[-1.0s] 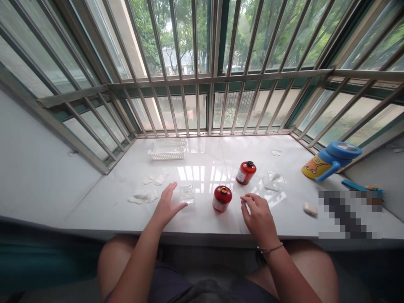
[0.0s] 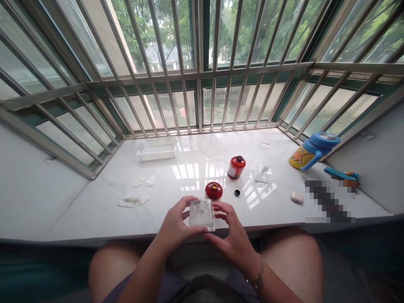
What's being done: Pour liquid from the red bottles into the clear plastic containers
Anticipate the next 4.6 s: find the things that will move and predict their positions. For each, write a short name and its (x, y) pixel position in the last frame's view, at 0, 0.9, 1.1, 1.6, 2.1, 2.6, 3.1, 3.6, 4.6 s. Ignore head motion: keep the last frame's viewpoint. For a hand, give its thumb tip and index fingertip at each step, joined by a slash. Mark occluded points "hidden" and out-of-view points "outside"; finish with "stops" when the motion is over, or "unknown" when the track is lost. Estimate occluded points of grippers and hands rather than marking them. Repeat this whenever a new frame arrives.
clear square plastic container: (201, 215) (236, 212) (242, 212) (241, 210) (235, 214) (229, 215) (228, 218) (231, 215) (229, 212)
red bottle with white label: (214, 192) (214, 192) (214, 192) (209, 198) (205, 203) (200, 213) (202, 218) stops
left hand: (207, 230)/(198, 202) (220, 216)/(214, 193) (211, 199)/(206, 180) (216, 208)/(209, 187) (210, 215)/(202, 192) (208, 230)/(204, 201) (209, 236)/(206, 205) (214, 235)/(208, 205) (214, 234)/(206, 204)
right hand: (206, 234)/(215, 205) (225, 219)/(244, 201) (231, 217)/(249, 201) (235, 216)/(248, 201) (230, 223)/(240, 203) (227, 225)/(230, 203) (227, 230)/(223, 204) (231, 227)/(221, 198) (230, 223)/(216, 197)

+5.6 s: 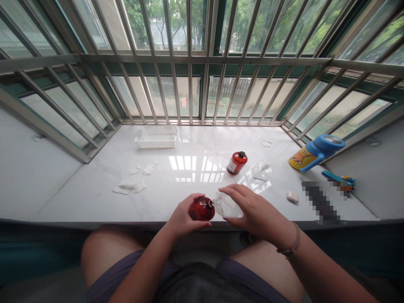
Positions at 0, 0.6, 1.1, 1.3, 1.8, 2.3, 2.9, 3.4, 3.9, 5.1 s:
right hand: (229, 215)/(219, 191) (231, 214)/(218, 192) (234, 212)/(218, 191) (235, 212)/(219, 191) (236, 211)/(219, 192) (236, 210)/(219, 192) (238, 208)/(219, 191) (237, 207)/(220, 192) (237, 204)/(218, 193) (234, 201)/(215, 194)

